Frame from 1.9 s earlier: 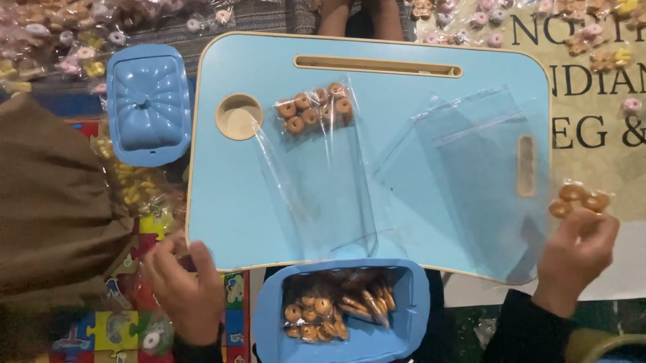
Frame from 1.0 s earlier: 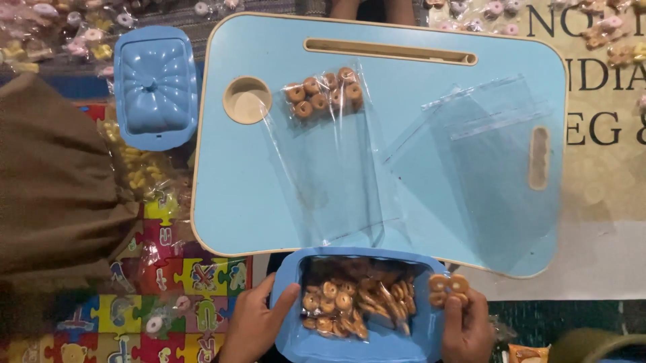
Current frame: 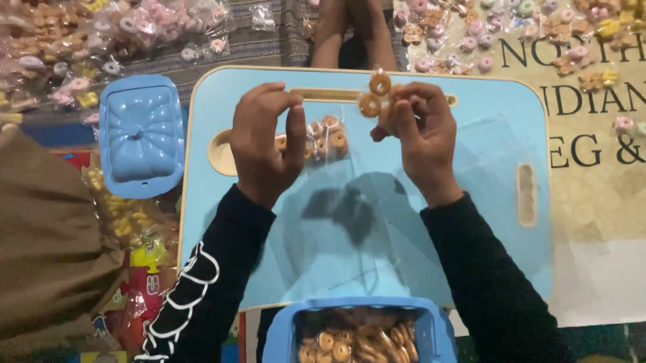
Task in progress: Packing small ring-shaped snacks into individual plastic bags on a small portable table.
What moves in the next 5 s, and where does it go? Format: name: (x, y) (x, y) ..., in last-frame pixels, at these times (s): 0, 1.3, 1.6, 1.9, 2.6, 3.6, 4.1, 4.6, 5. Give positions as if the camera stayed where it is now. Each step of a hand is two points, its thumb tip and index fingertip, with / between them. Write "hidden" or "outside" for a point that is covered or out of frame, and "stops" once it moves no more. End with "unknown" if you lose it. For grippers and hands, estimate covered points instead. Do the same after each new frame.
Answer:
small clear packet of four brown rings: (380, 98) (369, 105) (358, 122) (347, 133) (343, 126) (344, 136) (349, 138) (365, 163) (372, 165)
left hand: (300, 105)/(301, 93) (305, 116)/(302, 102) (339, 143)/(327, 98) (339, 150)/(327, 104) (330, 138)/(321, 105) (333, 141)/(315, 95) (341, 147)/(351, 142) (333, 144)/(338, 102) (357, 174)/(347, 110)
right hand: (404, 100)/(400, 87) (374, 116)/(388, 94) (367, 130)/(384, 94) (365, 136)/(378, 87) (374, 137)/(360, 119) (368, 140)/(362, 107) (383, 135)/(363, 111) (372, 139)/(361, 116) (366, 143)/(357, 115)

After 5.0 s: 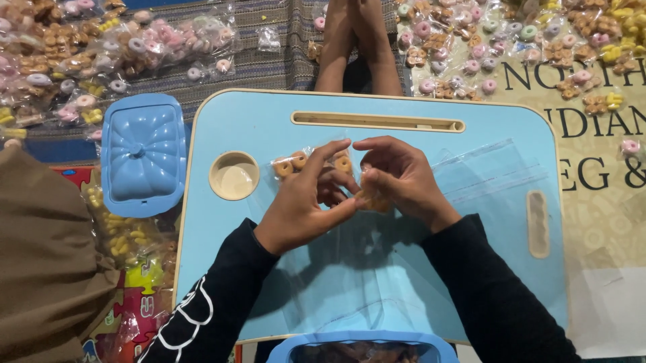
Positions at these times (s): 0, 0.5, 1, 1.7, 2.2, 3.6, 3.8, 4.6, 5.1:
small clear packet of four brown rings: (373, 194) (349, 158) (351, 158) (352, 162) (349, 160) (458, 175) (481, 261) (394, 272) (374, 255)
large clear bag holding ring packets: (327, 234) (327, 234) (327, 234) (327, 234) (327, 234) (327, 234) (327, 234) (339, 216) (341, 216)
left hand: (359, 204)/(348, 140) (342, 180)/(334, 131) (338, 169)/(341, 153) (331, 170)/(341, 154) (337, 169)/(338, 154) (375, 294)/(369, 210) (358, 297)/(392, 257) (385, 276)/(390, 259) (365, 242)/(375, 212)
right hand: (368, 172)/(358, 143) (370, 168)/(360, 146) (372, 164)/(364, 148) (380, 171)/(372, 146) (375, 170)/(368, 150) (495, 183)/(497, 168) (569, 310)/(521, 264) (408, 332)/(398, 286) (395, 316)/(381, 269)

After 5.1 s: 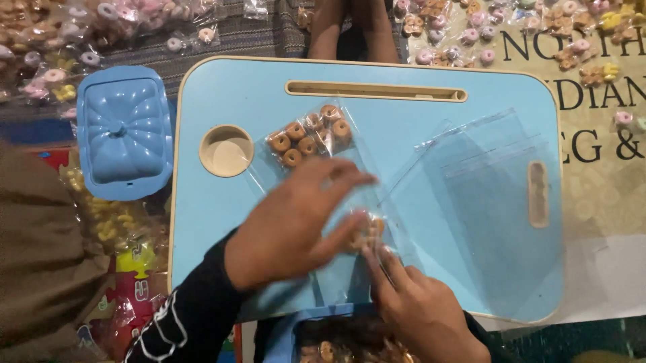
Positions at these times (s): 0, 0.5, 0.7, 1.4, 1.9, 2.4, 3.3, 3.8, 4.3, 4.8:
small clear packet of four brown rings: (365, 232) (361, 192) (356, 190) (354, 186) (349, 170) (349, 150) (348, 143) stops
left hand: (360, 217)/(370, 185) (318, 129)/(312, 98) (319, 132)/(309, 98) (320, 132)/(312, 99) (310, 127)/(313, 101) (313, 127)/(314, 99) (325, 153)/(332, 144) (322, 146)/(336, 135) stops
right hand: (386, 292)/(372, 245) (363, 253)/(365, 211) (362, 246)/(360, 216) (355, 235)/(349, 207) (348, 205)/(346, 178) (327, 218)/(341, 166) (346, 238)/(344, 188) (356, 355)/(334, 332) (363, 330)/(356, 325) (364, 350)/(357, 346)

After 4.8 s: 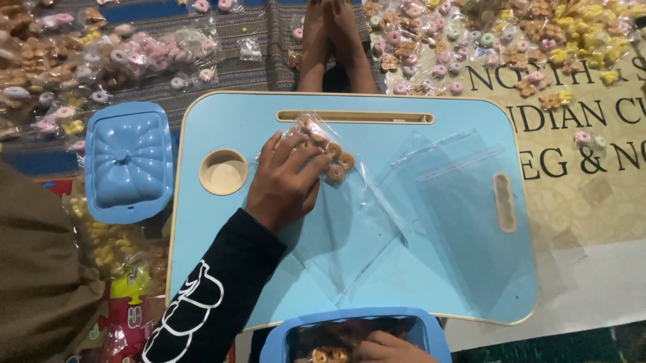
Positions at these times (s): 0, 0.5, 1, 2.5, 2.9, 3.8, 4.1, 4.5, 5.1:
small clear packet of four brown rings: hidden (370, 332) (357, 192) (339, 176) (338, 174) (338, 178) stops
left hand: (314, 172)/(329, 155) (314, 169)/(325, 148) (310, 164)/(327, 145) (330, 170)/(332, 158) (329, 170)/(331, 163) (320, 163)/(327, 162) (319, 163)/(328, 159) (329, 169)/(332, 166) (324, 168)/(327, 168)
right hand: outside (371, 319)/(360, 312) (366, 218)/(355, 158) (354, 179)/(358, 158) (352, 182)/(362, 146) (357, 176)/(349, 168) (357, 176)/(350, 168) (354, 181)/(345, 172) (343, 193)/(349, 150)

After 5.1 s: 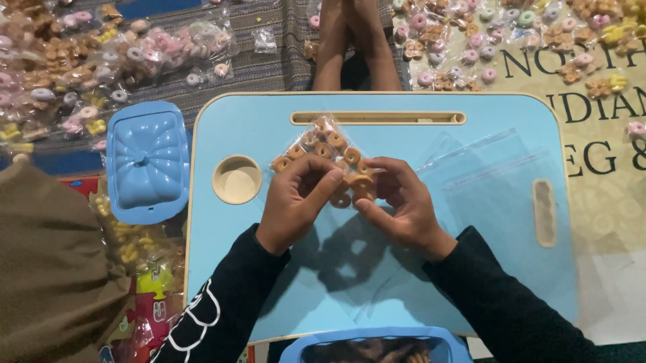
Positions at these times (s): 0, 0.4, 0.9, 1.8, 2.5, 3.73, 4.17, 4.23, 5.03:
small clear packet of four brown rings: (353, 189) (354, 187) (353, 189) (356, 190) (359, 190) (362, 182) (354, 175) stops
left hand: (338, 177)/(342, 177) (338, 176)/(342, 170) (347, 185)/(345, 162) (350, 188)/(351, 170) (356, 191)/(347, 154) (352, 189)/(349, 156) (137, 261)/(108, 245) unknown
right hand: (360, 203)/(367, 157) (362, 198)/(371, 157) (361, 200)/(365, 161) (373, 193)/(374, 161) (369, 194)/(376, 162) (382, 180)/(387, 153) (376, 180)/(387, 153) (379, 180)/(385, 153) (381, 184)/(378, 164)

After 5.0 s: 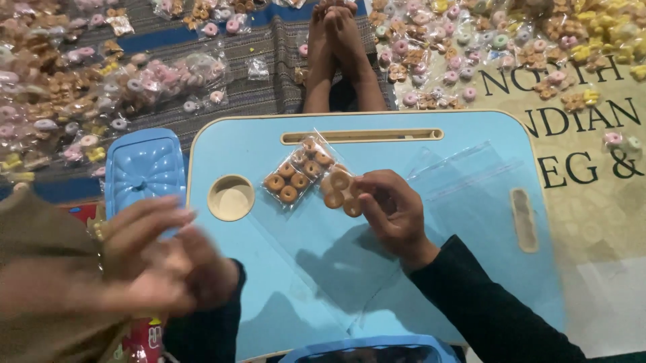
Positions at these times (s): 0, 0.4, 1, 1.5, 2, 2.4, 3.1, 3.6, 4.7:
left hand: (209, 212)/(112, 190) (350, 199)/(341, 165) (345, 195)/(334, 162) (349, 202)/(347, 185) (340, 193)/(337, 181) (340, 197)/(340, 176) (326, 184)/(326, 165) (324, 200)/(337, 180) (336, 198)/(331, 183)
right hand: (367, 196)/(362, 178) (354, 200)/(367, 159) (356, 199)/(367, 156) (358, 195)/(365, 156) (353, 202)/(363, 157) (361, 190)/(369, 156) (354, 199)/(351, 168) (374, 192)/(356, 172) (363, 197)/(360, 164)

